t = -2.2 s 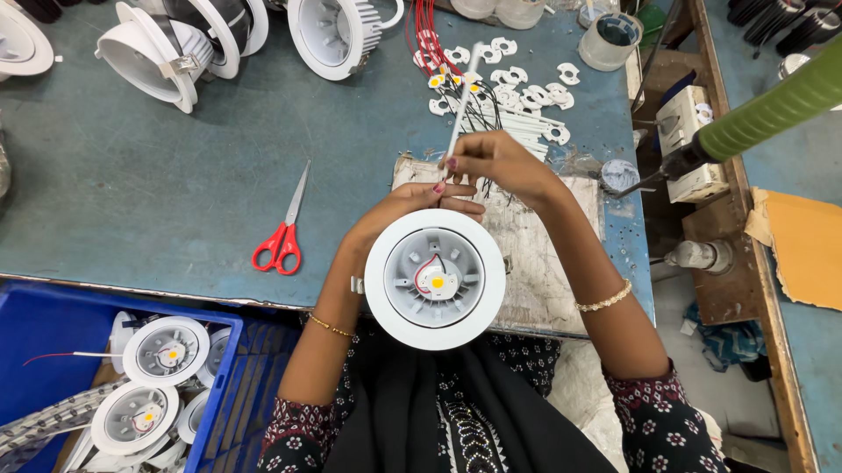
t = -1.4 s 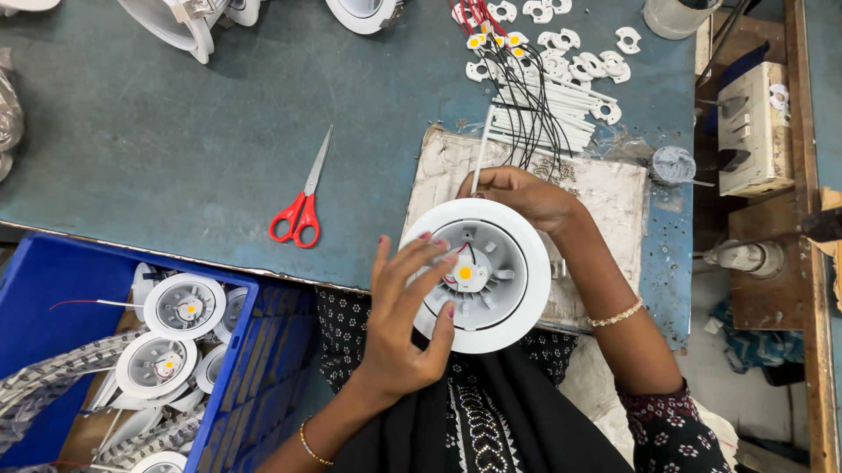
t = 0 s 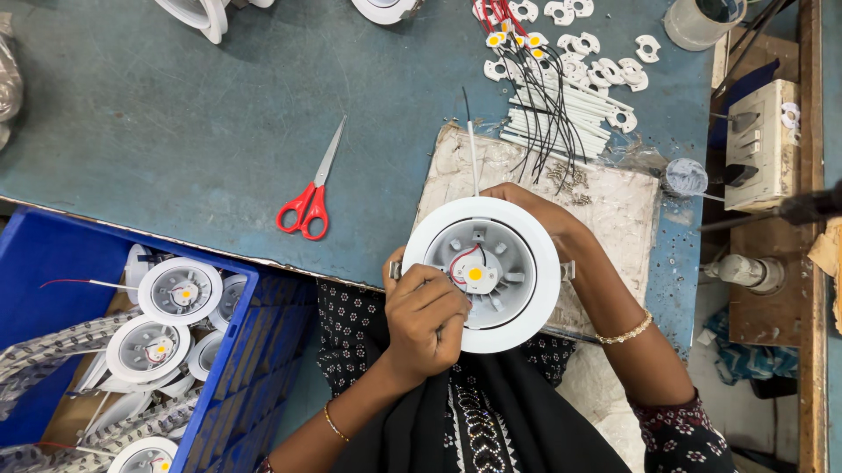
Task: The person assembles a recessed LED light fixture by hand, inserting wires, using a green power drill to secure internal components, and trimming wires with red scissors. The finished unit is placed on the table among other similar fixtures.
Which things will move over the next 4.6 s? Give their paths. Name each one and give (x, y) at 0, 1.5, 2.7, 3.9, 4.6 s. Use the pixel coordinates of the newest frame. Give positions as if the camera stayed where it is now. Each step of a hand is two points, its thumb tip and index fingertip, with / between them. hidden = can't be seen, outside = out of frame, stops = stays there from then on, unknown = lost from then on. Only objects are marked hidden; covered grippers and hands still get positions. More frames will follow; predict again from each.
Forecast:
white round LED downlight housing: (480, 275) (481, 274) (479, 272) (507, 281) (495, 267)
thin white wire sleeve: (474, 158) (482, 158) (495, 162) (496, 169) (496, 169)
left hand: (454, 307)/(460, 313) (455, 306)/(459, 310) (455, 305)/(456, 311) (470, 254)/(467, 198) (460, 242)/(456, 202)
right hand: (477, 223)/(467, 224) (477, 221)/(476, 223) (485, 207)/(478, 204) (539, 280)/(512, 263) (519, 239)/(501, 242)

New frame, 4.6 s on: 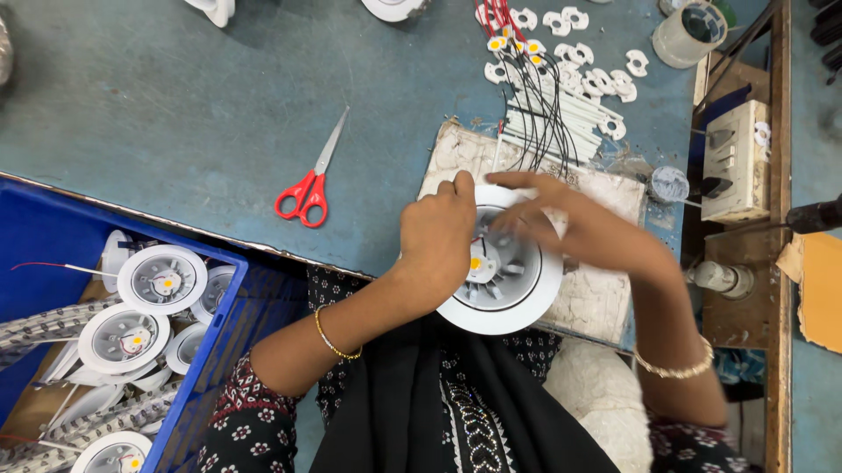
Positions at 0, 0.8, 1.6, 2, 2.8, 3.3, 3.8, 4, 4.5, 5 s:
green electric screwdriver: (818, 215) (818, 215) (818, 215) (818, 215) (818, 215) (818, 215) outside outside (801, 316) (743, 287)
left hand: (456, 236)/(454, 196) (450, 240)/(455, 197) (444, 240)/(453, 194) (452, 189)/(443, 166) (539, 247)/(544, 224) (583, 280)/(599, 273) (628, 326)/(633, 312) (641, 397)/(646, 377) (589, 329)/(597, 314) (594, 325)/(600, 300)
right hand: (516, 233)/(498, 236) (513, 132)/(523, 138) (530, 121)/(519, 114) (561, 166)/(555, 156) (610, 190)/(610, 176) (609, 306)/(627, 293) outside outside outside (813, 255)/(796, 276)

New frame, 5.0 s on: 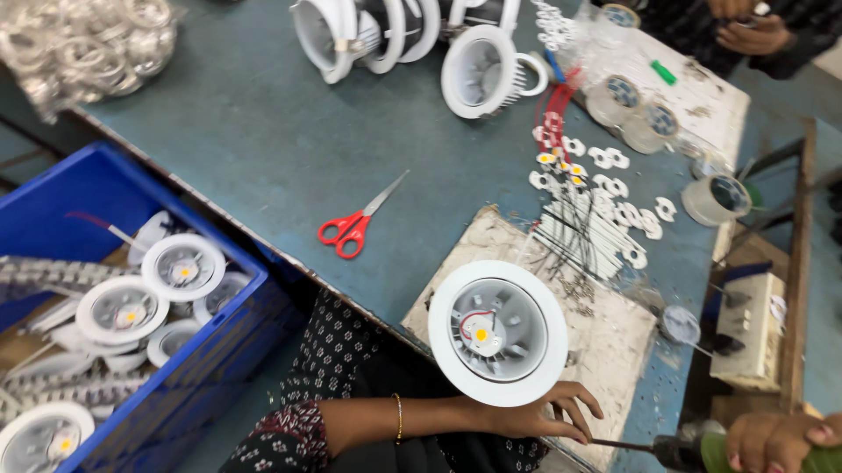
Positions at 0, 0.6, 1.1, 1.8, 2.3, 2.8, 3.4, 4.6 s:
green electric screwdriver: (743, 449) (742, 439) (750, 462) (708, 354) (659, 221) (657, 221) (640, 217) (653, 214)
left hand: (581, 443)/(592, 418) (577, 444)/(596, 413) (575, 450)/(571, 436) (439, 339)/(426, 268) (459, 342)/(457, 284) (461, 342)/(457, 285) stops
right hand: (820, 439)/(802, 458) (822, 427)/(791, 466) outside/(802, 472) (835, 396)/(768, 374) (738, 237)/(625, 207) (726, 254)/(615, 218) (697, 253)/(601, 219) (721, 277)/(612, 224)

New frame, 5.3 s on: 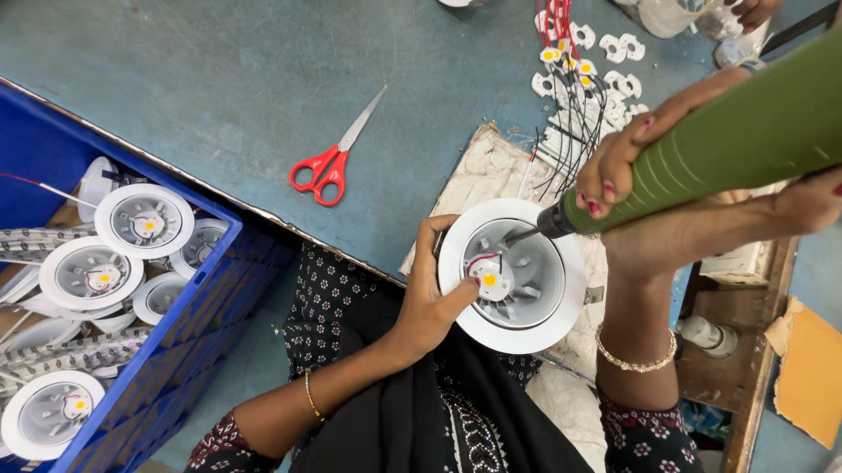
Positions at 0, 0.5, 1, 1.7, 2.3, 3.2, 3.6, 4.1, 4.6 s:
white round LED downlight housing: (512, 276) (511, 274) (508, 274) (528, 292) (540, 283) (547, 245) stops
green electric screwdriver: (710, 147) (734, 145) (697, 172) (730, 250) (777, 261) (768, 221) (755, 216) (766, 208) (744, 217)
left hand: (472, 284)/(462, 227) (472, 281)/(462, 224) (471, 284)/(459, 227) (501, 297)/(483, 217) (503, 275)/(528, 210) (507, 233)/(523, 178) (510, 234)/(523, 175) stops
right hand: (828, 244)/(655, 177) outside/(661, 164) (773, 202)/(647, 159) outside/(745, 192) outside/(825, 228) outside/(805, 179) outside/(761, 192) outside/(744, 208) outside/(753, 181)

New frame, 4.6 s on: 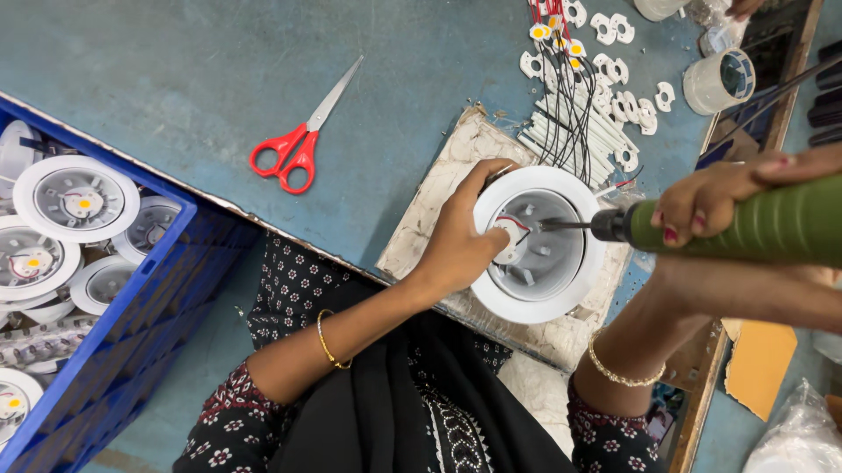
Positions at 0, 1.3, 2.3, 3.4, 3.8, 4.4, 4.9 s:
green electric screwdriver: (737, 223) (744, 210) (725, 247) (769, 183) (765, 177) (758, 178) (724, 229)
left hand: (499, 233)/(514, 167) (502, 230)/(516, 168) (500, 237)/(513, 170) (517, 222)/(520, 163) (515, 217)/(544, 191) (512, 223)/(535, 199) (515, 231)/(523, 219)
right hand: outside/(748, 187) outside/(782, 177) outside/(755, 256) outside/(790, 158) outside/(773, 148) outside/(773, 156) outside/(761, 223)

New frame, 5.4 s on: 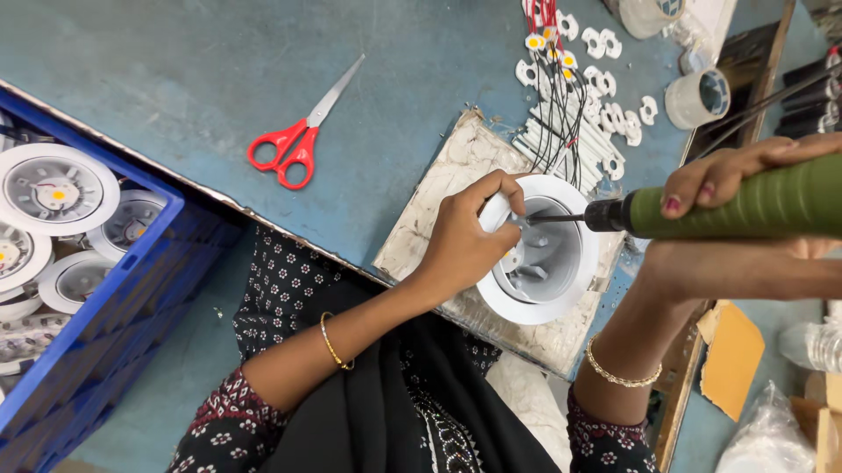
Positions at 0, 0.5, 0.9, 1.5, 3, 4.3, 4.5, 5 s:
white round LED downlight housing: (537, 248) (536, 247) (537, 248) (538, 251) (537, 245) (536, 235) (521, 242) (521, 240)
green electric screwdriver: (734, 206) (740, 184) (741, 191) (714, 243) (739, 193) (737, 215) (775, 239) (796, 362)
left hand: (510, 229)/(512, 213) (514, 223)/(514, 213) (515, 224)/(514, 214) (511, 242)/(511, 235) (523, 224)/(517, 183) (478, 174)/(511, 154) (515, 161)/(518, 182) (527, 182)/(533, 192)
right hand: outside/(767, 171) outside/(748, 160) outside/(776, 159) (807, 254)/(749, 241) outside/(791, 146) outside/(770, 182) outside/(829, 218) (743, 379)/(772, 329)

